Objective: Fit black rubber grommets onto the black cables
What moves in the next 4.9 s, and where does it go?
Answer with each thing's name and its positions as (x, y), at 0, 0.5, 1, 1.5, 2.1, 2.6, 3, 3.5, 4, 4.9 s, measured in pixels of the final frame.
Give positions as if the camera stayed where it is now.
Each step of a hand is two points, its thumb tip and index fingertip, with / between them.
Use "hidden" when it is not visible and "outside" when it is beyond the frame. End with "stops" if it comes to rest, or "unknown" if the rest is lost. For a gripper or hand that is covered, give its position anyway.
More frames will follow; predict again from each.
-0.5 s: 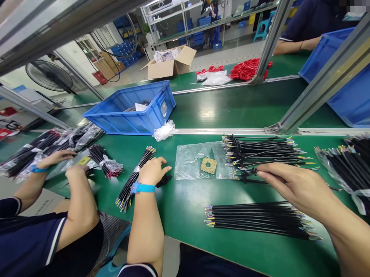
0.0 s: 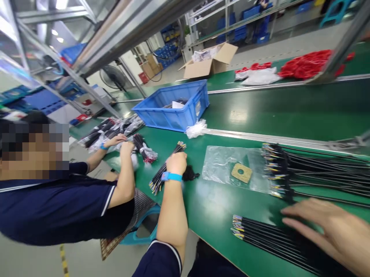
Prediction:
black cable with colored wire ends: hidden (271, 217) (286, 205) (290, 199) (282, 204) (289, 205) (305, 205) (321, 216) (311, 210) (301, 220)
black rubber grommet: hidden hidden hidden (225, 160) (235, 167) (238, 177) (236, 168) (239, 172) (243, 175) (266, 205)
left hand: (183, 157)/(185, 158) (198, 180)/(196, 172) (193, 174)/(195, 171) (227, 163)/(224, 157) (239, 170)/(236, 164) (243, 183)/(238, 172) (241, 172)/(232, 164) (246, 176)/(238, 168) (246, 181)/(242, 172) (271, 216)/(272, 203)
right hand: (287, 217)/(281, 211) (270, 213)/(266, 210) (285, 199)/(264, 192) (281, 195)/(267, 178) (280, 206)/(261, 187) (288, 208)/(264, 189) (296, 207)/(272, 185) (311, 217)/(283, 193) (300, 207)/(279, 190) (274, 210)/(266, 211)

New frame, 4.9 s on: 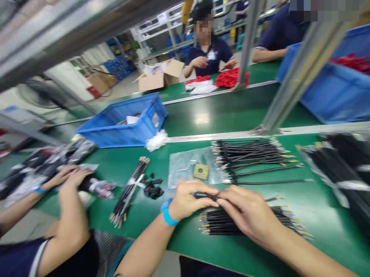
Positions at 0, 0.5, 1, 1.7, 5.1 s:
black cable with colored wire ends: (237, 200) (238, 202) (237, 201) (264, 175) hidden
black rubber grommet: (214, 198) (212, 200) (212, 199) (236, 172) hidden
left hand: (219, 205)/(218, 194) (216, 207)/(213, 178) (215, 209)/(211, 177) (177, 163)/(177, 157) (172, 193)/(172, 189)
right hand: (220, 199)/(215, 202) (218, 201)/(212, 202) (216, 202)/(214, 200) (245, 176)/(237, 169) (225, 211)/(224, 202)

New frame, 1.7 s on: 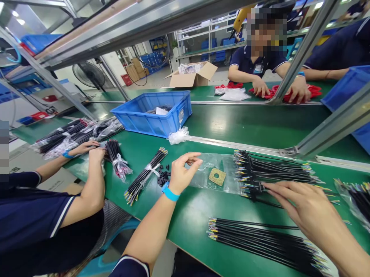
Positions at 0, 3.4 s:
left hand: (201, 161)/(201, 155) (184, 188)/(185, 184)
right hand: (271, 194)/(261, 185) (241, 222)/(240, 213)

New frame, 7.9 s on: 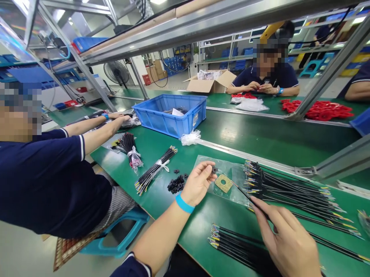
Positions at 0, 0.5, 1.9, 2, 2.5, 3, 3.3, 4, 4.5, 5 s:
black cable with colored wire ends: (263, 212) (262, 212) (280, 224) (275, 225) (273, 233) (271, 235) (274, 235) (274, 238) (304, 229) (299, 216)
black rubber grommet: (214, 170) (229, 185) (229, 196) (230, 196) (237, 205) (242, 213) (246, 218) (247, 222) (269, 213) (266, 210)
left hand: (215, 167)/(214, 165) (230, 185)/(228, 181) (233, 199)/(232, 193) (233, 201)/(231, 195) (241, 210)/(236, 203) (247, 223)/(250, 220) (247, 226)/(249, 202) (248, 230)/(251, 201) (233, 210)/(229, 179) (248, 217)/(243, 210)
right hand: (256, 208)/(253, 197) (264, 215)/(260, 199) (266, 217)/(256, 210) (261, 215)/(254, 210) (252, 219)/(246, 214) (245, 223)/(244, 230) (252, 223)/(244, 221) (248, 224)/(242, 228) (280, 223)/(276, 215) (279, 210)/(277, 200)

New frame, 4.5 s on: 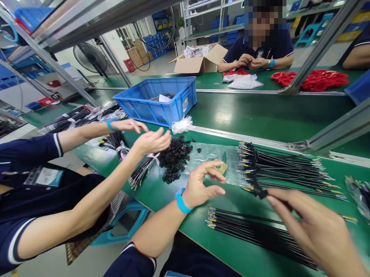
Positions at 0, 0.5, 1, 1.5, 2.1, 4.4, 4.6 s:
black cable with colored wire ends: (295, 204) (289, 189) hidden hidden hidden hidden hidden
black cable with colored wire ends: hidden hidden hidden (260, 208) hidden (270, 196) (271, 200)
black rubber grommet: hidden hidden hidden hidden hidden (207, 159) (216, 164)
left hand: (224, 195)/(221, 164) (240, 197)/(236, 191) (191, 165)/(191, 162) (193, 161)/(190, 157) (197, 162)/(193, 157) (212, 163)/(211, 155) (214, 165)/(215, 158)
right hand: (272, 200)/(267, 193) (271, 186)/(269, 177) (236, 216)/(234, 218) (242, 203)/(242, 198) unknown

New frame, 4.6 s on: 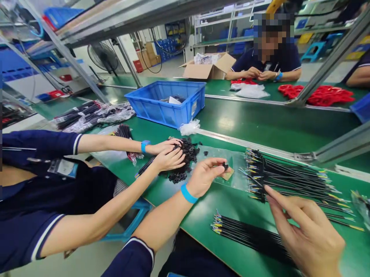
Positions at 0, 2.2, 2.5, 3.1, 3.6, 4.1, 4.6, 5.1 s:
black cable with colored wire ends: (280, 204) (265, 211) (273, 220) (268, 219) (271, 218) (271, 218) (303, 200) hidden
black rubber grommet: (225, 166) (235, 192) (239, 197) (242, 204) (243, 202) (243, 204) (269, 189) hidden
left hand: (224, 167)/(223, 161) (242, 201)/(241, 192) (243, 204)/(242, 196) (243, 212)/(246, 198) (244, 212)/(248, 186) (245, 212)/(248, 188) (223, 171)/(216, 152) (188, 145)/(189, 143)

